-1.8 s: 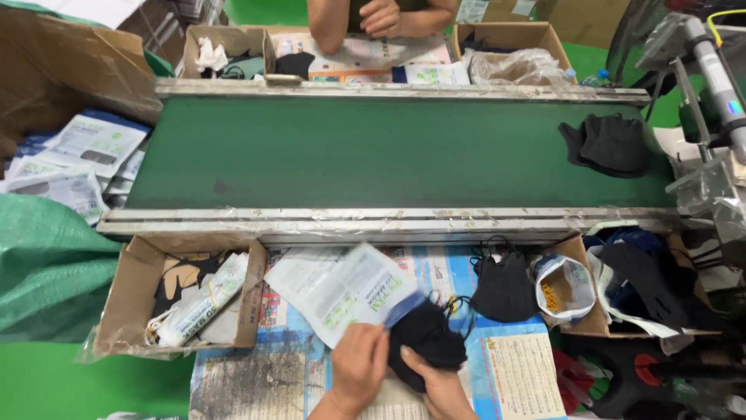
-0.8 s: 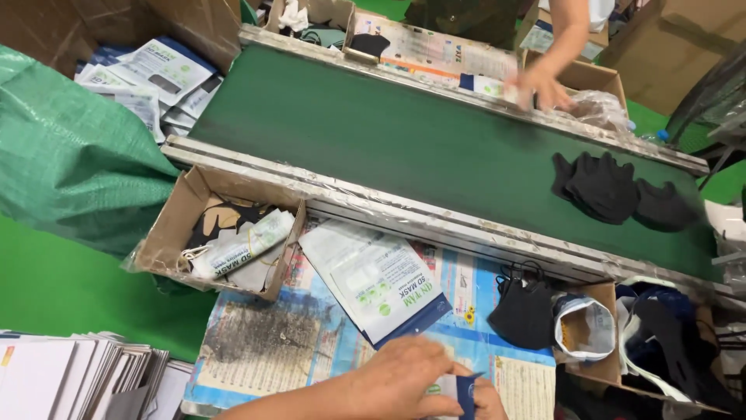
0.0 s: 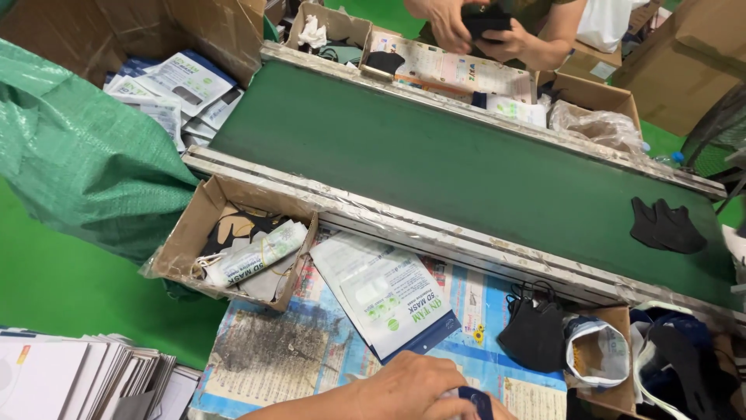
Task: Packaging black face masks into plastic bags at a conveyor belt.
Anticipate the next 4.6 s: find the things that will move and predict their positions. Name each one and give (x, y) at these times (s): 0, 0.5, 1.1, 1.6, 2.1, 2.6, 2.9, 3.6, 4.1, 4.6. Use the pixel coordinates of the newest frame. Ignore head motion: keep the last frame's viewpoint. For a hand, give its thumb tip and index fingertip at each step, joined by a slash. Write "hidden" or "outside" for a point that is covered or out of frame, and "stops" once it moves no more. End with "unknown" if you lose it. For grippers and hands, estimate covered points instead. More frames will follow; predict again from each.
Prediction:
white and blue plastic mask bag: (464, 405) (443, 392) (437, 379) (156, 82) (226, 89) stops
stack of black face masks: (668, 226) (668, 226) (668, 226) (668, 226) (668, 226) (668, 226) (668, 226) (668, 226) (668, 226) (601, 197)
left hand: (466, 408)/(456, 400) (455, 373)/(447, 365) (434, 330)/(431, 319) (364, 282)/(364, 281) (404, 360)/(402, 358) (408, 365)/(406, 362) (407, 367)/(405, 364) (406, 369)/(405, 367) (409, 366)/(408, 364) (402, 367)/(399, 366)
right hand: (466, 400)/(466, 393) (466, 412)/(472, 410) (515, 417)/outside (500, 353)/(495, 355) (472, 208)/(499, 191) (485, 220)/(506, 203) (487, 217)/(508, 201) (489, 218)/(509, 202) (485, 217)/(507, 195) (564, 216)/(580, 201)

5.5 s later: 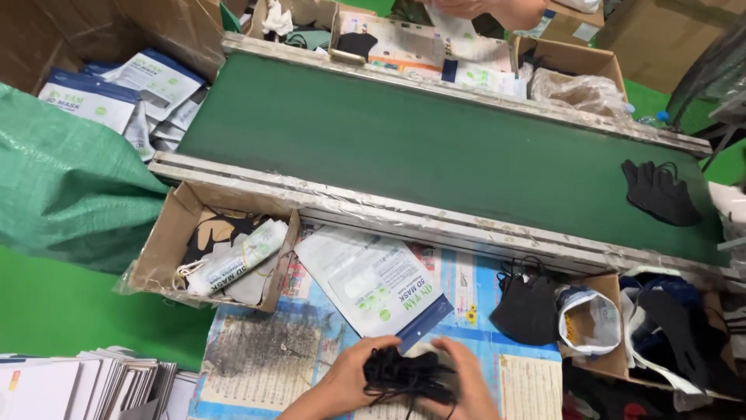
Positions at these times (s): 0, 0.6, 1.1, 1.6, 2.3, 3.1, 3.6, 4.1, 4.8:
stack of black face masks: (408, 373) (423, 345) (436, 408) (490, 347) (460, 338) (470, 386) hidden hidden hidden
white and blue plastic mask bag: (375, 283) (375, 283) (375, 283) (379, 282) (409, 294) (396, 353) (432, 409) (430, 396) (409, 388)
left hand: (402, 388)/(398, 347) (366, 326)/(403, 350) outside/(439, 396) (415, 342)/(421, 327) (420, 315)/(416, 316) (442, 399)/(440, 382) (447, 407)/(444, 383) (444, 390)/(437, 386) (423, 357)/(418, 350)
right hand: (422, 381)/(436, 338) (433, 383)/(434, 350) (433, 405)/(428, 368) (473, 358)/(462, 354) (438, 352)/(437, 350) (442, 393)/(438, 363) (451, 407)/(450, 396) (449, 408)/(453, 404) (452, 414)/(457, 416)

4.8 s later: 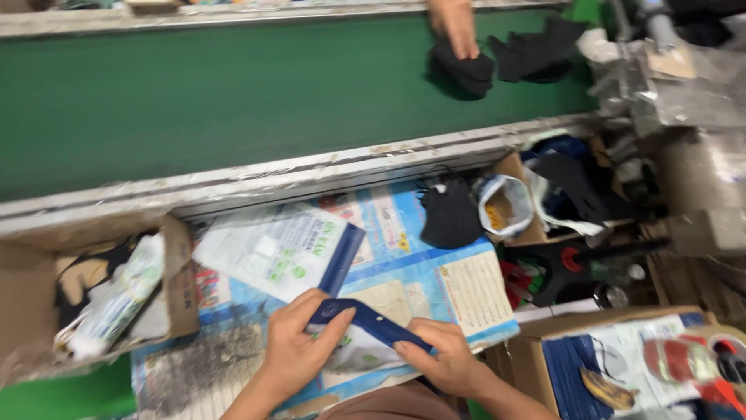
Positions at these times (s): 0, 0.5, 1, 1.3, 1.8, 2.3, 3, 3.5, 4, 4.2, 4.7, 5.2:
white and blue plastic mask bag: (361, 338) (383, 336) (275, 243) outside outside stops
stack of black face masks: (534, 56) (534, 56) (534, 56) (534, 56) (534, 56) (534, 56) (534, 56) (534, 56) (534, 56) (534, 56) (440, 48) (327, 317)
left hand: (348, 316)/(341, 311) (363, 329)/(358, 316) (170, 242)/(168, 246) (153, 252)/(149, 252) (342, 312)/(340, 313) (345, 306)/(343, 307) (345, 301)/(342, 300) (347, 301)/(344, 299) (348, 299)/(345, 298) (346, 299)/(345, 298) (344, 297)/(342, 298) (333, 319)/(328, 296)
right hand: (400, 349)/(406, 347) (409, 323)/(405, 311) (434, 280)/(434, 283) (426, 252)/(422, 248) (335, 140)/(348, 111) (338, 134)/(350, 107) (344, 131)/(355, 105) (347, 134)/(359, 107) (342, 135)/(352, 93) (378, 112)/(400, 53) (443, 85)/(445, 61) (369, 318)/(362, 273)

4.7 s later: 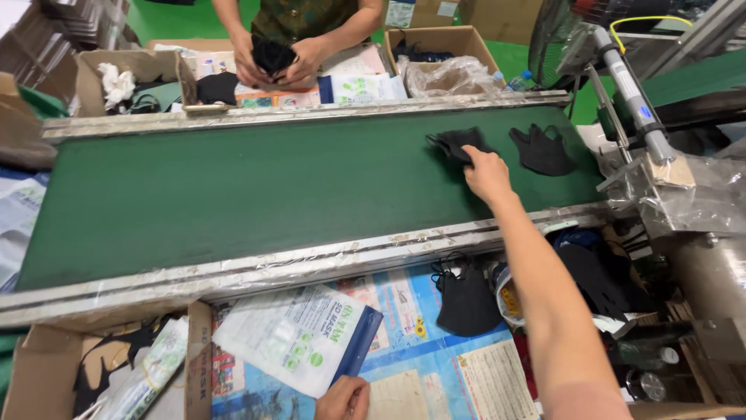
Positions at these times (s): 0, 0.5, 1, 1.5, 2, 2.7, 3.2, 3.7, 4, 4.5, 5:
stack of black face masks: (460, 148) outside outside outside outside (414, 370) (375, 382) outside hidden hidden hidden
white and blue plastic mask bag: (300, 337) (300, 337) (300, 337) (300, 337) (300, 337) (297, 339) (313, 346) (336, 383) (363, 409) outside outside
left hand: (363, 386)/(362, 387) outside/(349, 392) outside outside outside/(376, 401) (346, 367)/(348, 352) (329, 365)/(327, 363) outside/(374, 416) outside outside outside
right hand: (462, 170)/(464, 149) (391, 418)/(385, 365) outside/(399, 406) outside/(391, 408) (408, 419)/(399, 388) (399, 368)/(398, 351) (375, 376)/(374, 362) (391, 398)/(388, 376) outside/(395, 404) outside/(433, 413) outside

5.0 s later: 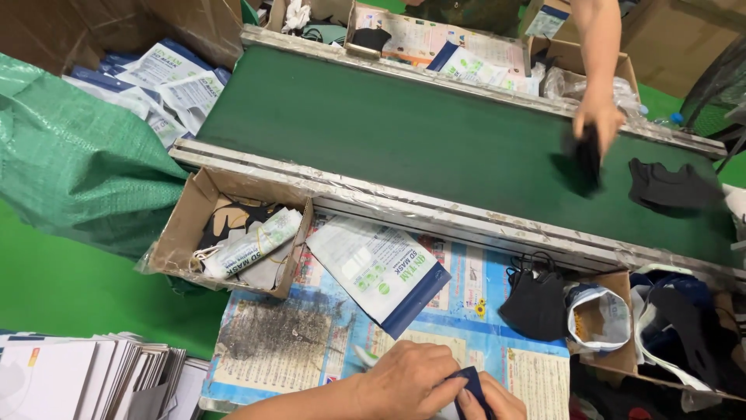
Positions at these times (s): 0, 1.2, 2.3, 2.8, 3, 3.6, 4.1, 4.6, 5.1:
white and blue plastic mask bag: (449, 394) (444, 369) (158, 61) stops
stack of black face masks: (674, 188) (674, 188) (674, 188) (674, 188) (674, 188) (674, 188) (674, 188) (674, 188) (601, 151)
left hand: (460, 386)/(447, 380) (440, 353)/(434, 344) unknown
right hand: (461, 387)/(459, 379) (485, 398)/(485, 394) (503, 178)/(517, 173) (492, 179)/(505, 175) (493, 181)/(506, 177) (495, 184)/(509, 180) (497, 191)/(511, 182) (491, 188)/(508, 167) (567, 185)/(580, 167)

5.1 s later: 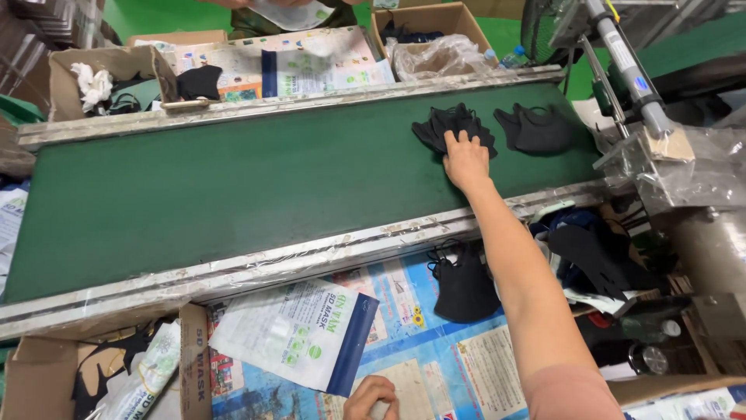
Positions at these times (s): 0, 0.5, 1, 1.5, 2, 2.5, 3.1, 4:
stack of black face masks: (455, 132) (360, 348) outside (361, 409) outside (411, 349) (403, 362) outside
white and blue plastic mask bag: (297, 335) (297, 335) (297, 335) (297, 335) (297, 335) (294, 342) (295, 335) (329, 374)
left hand: (393, 400)/(388, 400) (358, 390)/(361, 357) outside/(349, 388) outside/(364, 419) outside (352, 377)/(347, 357) (347, 356)/(346, 349) (373, 409)/(360, 394)
right hand: (447, 159)/(450, 137) (402, 344)/(393, 314) outside/(384, 386) outside/(391, 397) outside/(379, 405) (406, 366)/(400, 363) (394, 369)/(393, 357) (385, 399)/(383, 364)

